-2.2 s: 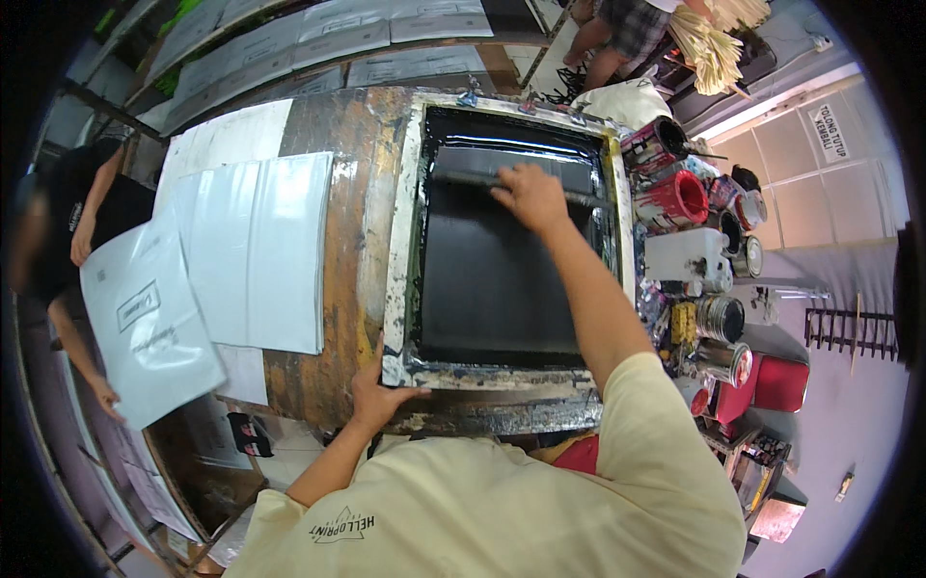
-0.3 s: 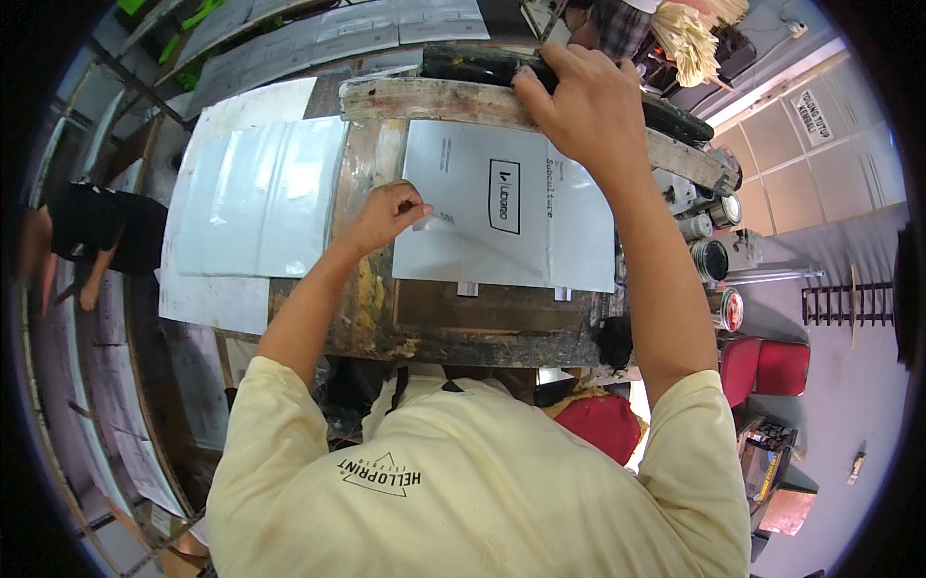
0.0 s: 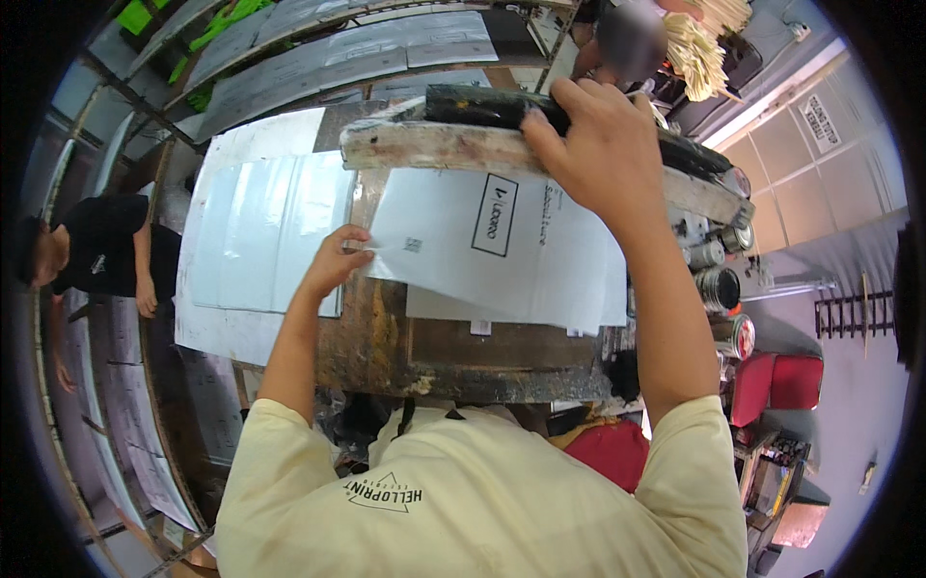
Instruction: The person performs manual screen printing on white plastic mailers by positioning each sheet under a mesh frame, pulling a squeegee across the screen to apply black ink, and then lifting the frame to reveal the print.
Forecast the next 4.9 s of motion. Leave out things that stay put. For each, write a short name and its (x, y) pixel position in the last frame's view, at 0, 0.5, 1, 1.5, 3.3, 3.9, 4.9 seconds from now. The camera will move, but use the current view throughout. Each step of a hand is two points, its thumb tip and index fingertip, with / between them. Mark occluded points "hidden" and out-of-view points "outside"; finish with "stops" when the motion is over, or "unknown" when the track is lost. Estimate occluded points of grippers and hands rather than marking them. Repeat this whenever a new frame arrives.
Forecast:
wooden screen printing frame: (528, 144) (477, 123) (504, 161) (514, 227) (516, 156) (522, 152) (473, 121)
black ink-stained squeegee: (582, 121) (549, 105) (569, 150) (517, 319) (569, 126) (574, 124) (556, 78)
white plastic mailer: (495, 238) (357, 237) (306, 220) (306, 220) hidden hidden hidden
white plastic mailer: (514, 306) (514, 306) (514, 306) hidden (516, 255) (518, 247) (379, 249)
left hand: (370, 257)/(368, 243) (244, 232)/(254, 228) (385, 242)/(351, 166) (428, 340)/(406, 302) (419, 305)/(414, 296) (423, 287)/(414, 286) (258, 250)/(269, 243)
right hand: (532, 120)/(560, 103) (561, 110)/(578, 83) (536, 158)/(565, 103) (491, 340)/(494, 317) (526, 137)/(556, 120) (530, 122)/(554, 94) (572, 87)/(587, 56)

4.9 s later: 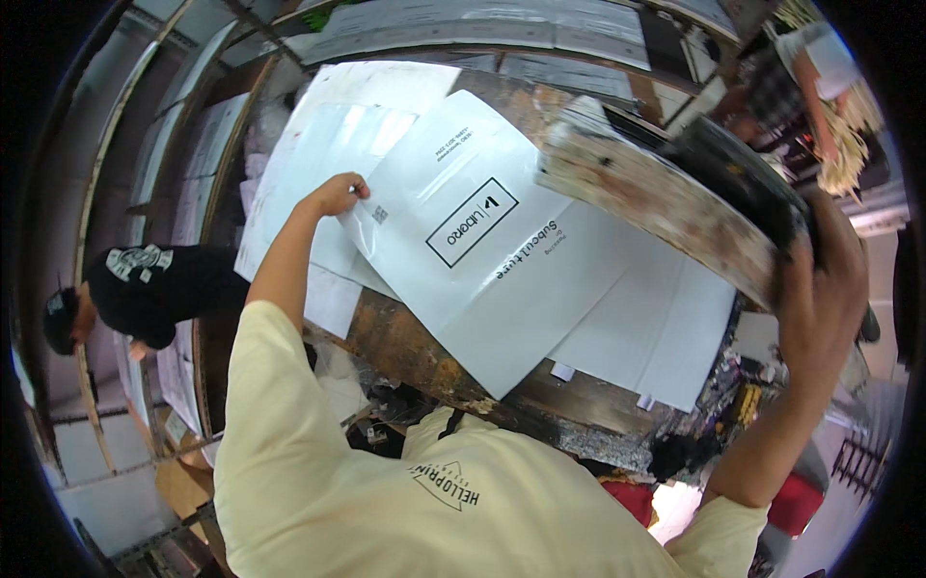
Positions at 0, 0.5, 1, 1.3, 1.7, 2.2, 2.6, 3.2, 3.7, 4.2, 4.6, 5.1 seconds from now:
wooden screen printing frame: (673, 195) (689, 198) (641, 286) (632, 274) (626, 272) (633, 280) (659, 295) (717, 250) (714, 268) (710, 292) (730, 275) (709, 217)
black ink-stained squeegee: (781, 202) (788, 224) (610, 375) (600, 367) (657, 204) (646, 256) (637, 383) (787, 254) (779, 273) (774, 290) (788, 274) (790, 236)
white plastic mailer: (485, 238) (403, 229) (397, 221) (397, 221) (397, 221) (397, 221) (397, 221) (397, 221) (397, 221) (397, 221) hidden hidden
white plastic mailer: (644, 318) (644, 318) hidden hidden hidden hidden hidden (633, 308) (636, 312) (631, 315) (657, 329) (528, 263)
left hand: (351, 200)/(365, 196) (407, 176)/(400, 145) (517, 363)/(503, 307) (506, 367)/(494, 311) (502, 381)/(491, 315) (508, 378)/(494, 316) (521, 351)/(507, 306) (511, 329)/(508, 319) (510, 320)/(509, 309) (518, 303)/(509, 300) (545, 282)/(534, 278) (380, 214)/(394, 208)
right hand: (797, 234)/(817, 194) (784, 232)/(810, 186) (587, 378)/(599, 359) (572, 381)/(580, 355) (635, 206)/(642, 189) (621, 254)/(632, 241) (600, 378)/(623, 357) (762, 247)/(783, 233) (748, 253)/(772, 229) (747, 268)/(767, 247) (742, 250)/(765, 234) (780, 233)/(798, 216)

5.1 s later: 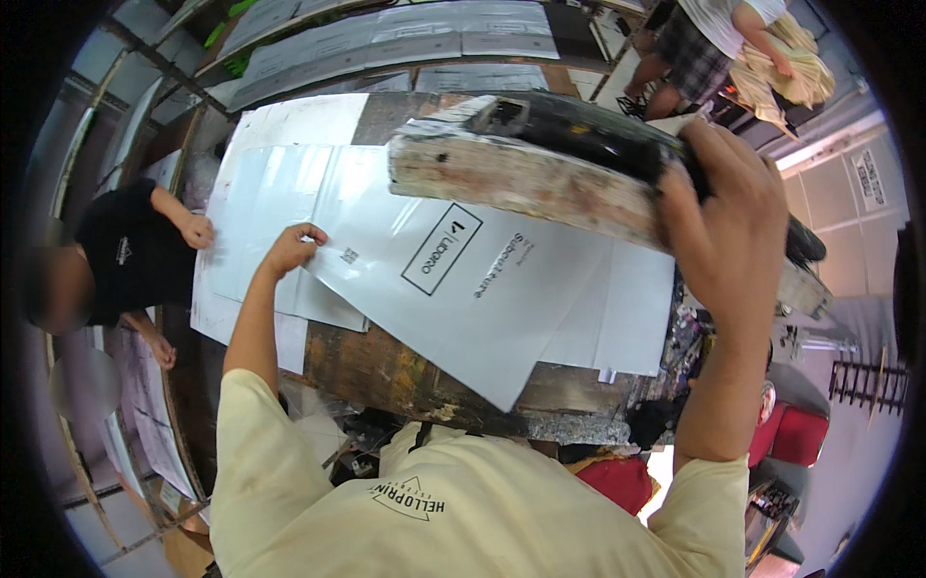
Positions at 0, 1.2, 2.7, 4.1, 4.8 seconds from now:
wooden screen printing frame: (586, 173) (563, 257) (588, 265) (611, 249) (621, 199)
black ink-stained squeegee: (680, 166) (552, 358) (605, 335) (679, 234) (696, 185)
white plastic mailer: (456, 267) (267, 250) (267, 250) hidden hidden
white plastic mailer: (615, 311) (615, 311) (615, 311) (566, 292) (499, 271)
left hand: (312, 251)/(323, 243) (459, 366)/(439, 324) (456, 330)/(430, 279) (466, 296)/(453, 295) (353, 270)/(360, 262)
right hand: (665, 166)/(687, 144) (523, 372)/(529, 348) (559, 336)/(586, 317) (619, 229)/(653, 192) (653, 175)/(679, 159)

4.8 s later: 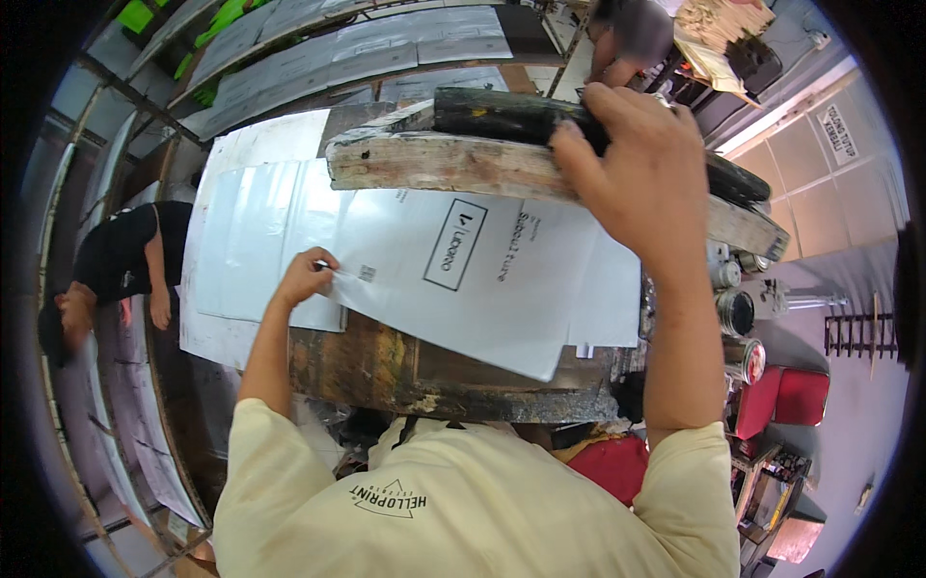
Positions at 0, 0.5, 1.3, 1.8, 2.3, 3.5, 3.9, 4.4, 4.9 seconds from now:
wooden screen printing frame: (538, 156) (505, 140) (526, 243) (521, 244) (523, 240) (519, 163) (537, 191) (551, 199) (544, 201)
black ink-stained squeegee: (608, 130) (589, 105) (529, 339) (528, 224) (534, 161) (598, 123) (599, 157) (610, 163) (605, 167)
white plastic mailer: (463, 260) (331, 268) (283, 245) (283, 245) (283, 245) hidden hidden hidden hidden
white plastic mailer: (605, 296) (605, 296) hidden hidden hidden (527, 263) stops
left hand: (327, 277)/(333, 269) (258, 218)/(254, 194) (442, 357)/(410, 312) (438, 378)/(407, 325) (441, 375)/(412, 325) (430, 324)/(423, 316) (427, 307)/(419, 304) (425, 322)/(419, 317) (427, 309)/(414, 308)
right hand: (561, 128)/(589, 112) (583, 115)/(600, 82) (504, 351)/(509, 329) (510, 238)/(506, 212) (514, 170)/(518, 156) (582, 128)/(599, 112) (561, 150)/(592, 142) (561, 159)/(593, 149) (555, 162)/(588, 151)

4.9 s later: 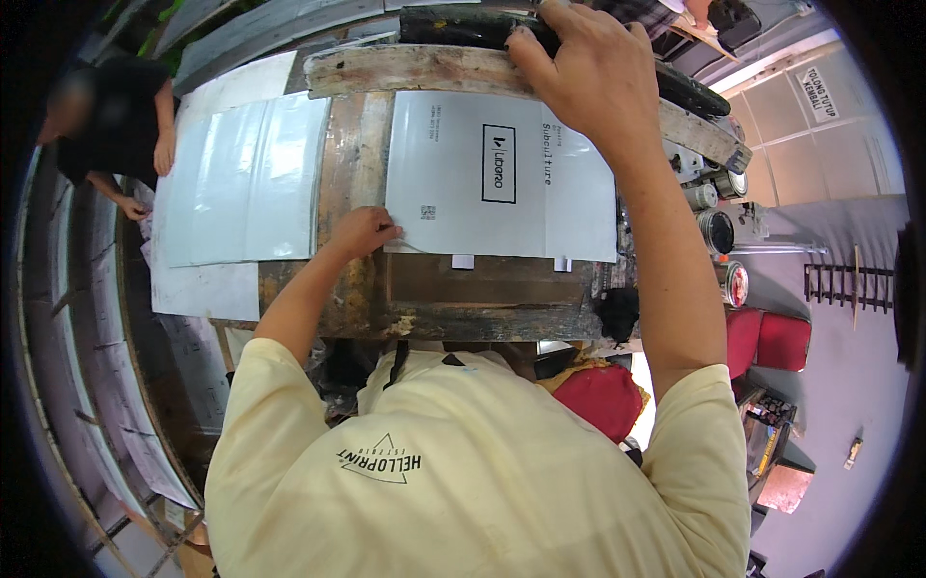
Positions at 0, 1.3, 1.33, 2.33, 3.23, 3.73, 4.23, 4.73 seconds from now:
wooden screen printing frame: (514, 72) (467, 23) (467, 26) (493, 160) (495, 157) (520, 121) (497, 57) (512, 73)
black ink-stained squeegee: (572, 40) outside outside (500, 243) (507, 149) (561, 142) (565, 27) (576, 45)
white plastic mailer: (501, 176) (316, 169) (308, 165) (231, 158) (231, 158) (231, 158) hidden hidden
white plastic mailer: hidden (493, 199) (493, 199) (493, 199) (493, 199) (493, 199) (501, 188) (501, 172)
left hand: (399, 229)/(386, 230) (212, 154)/(204, 141) (223, 145)/(213, 128) (413, 291)/(377, 240) (413, 289)/(378, 240) (388, 185)/(362, 152) (398, 248)/(393, 243) (418, 173)/(405, 178)
right hand: (523, 31)/(555, 32) (546, 1)/outside (543, 2)/outside (478, 258)/(474, 226) (480, 156)/(489, 143) (507, 148)/(532, 126) (538, 31)/(566, 21) (530, 42)/(554, 24)

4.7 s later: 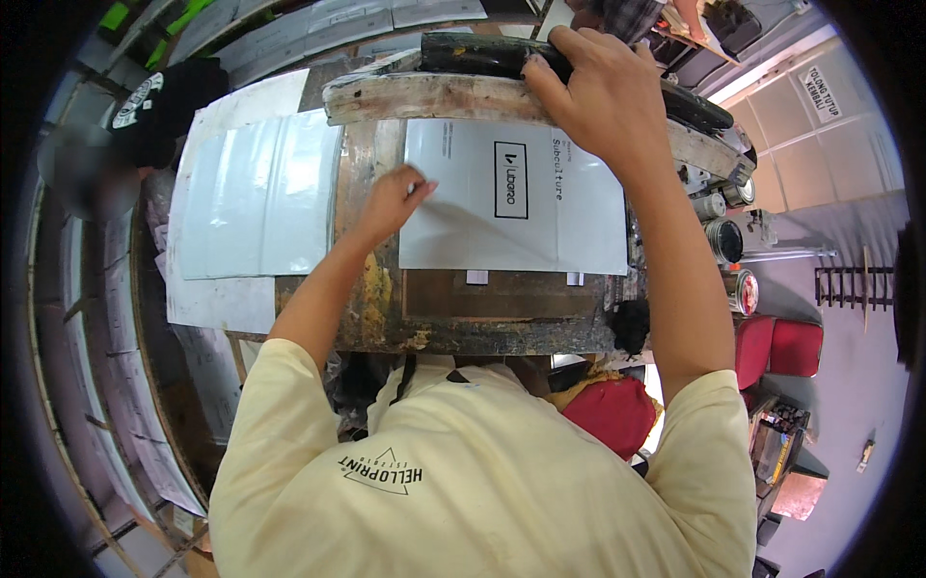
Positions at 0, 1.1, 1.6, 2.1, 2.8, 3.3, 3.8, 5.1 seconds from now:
wooden screen printing frame: (521, 95) (482, 73) (509, 178) (505, 177) (508, 172) (536, 96) (520, 42) (469, 45)
black ink-stained squeegee: (582, 66) (571, 57) (517, 273) (510, 120) (523, 236) (582, 74) (587, 10) (564, 9)
white plastic mailer: (514, 191) (288, 162) (288, 162) (288, 162) (288, 162) (288, 162) hidden hidden
white plastic mailer: (485, 253) (485, 253) (485, 253) (485, 253) (485, 253) (485, 253) (517, 188) (375, 219)
left hand: (432, 192)/(420, 197) (335, 153)/(314, 107) (429, 299)/(396, 249) (429, 317)/(393, 262) (425, 293)/(399, 257) (398, 203)/(379, 174) (415, 252)/(407, 249) (261, 150)/(273, 137)
right hand: (538, 65)/(560, 45) (563, 69)/(576, 10) (494, 296)/(496, 270) (489, 131)/(492, 114) (493, 240)/(505, 221) (527, 75)/(560, 63) outside/(577, 7) (563, 13)/outside

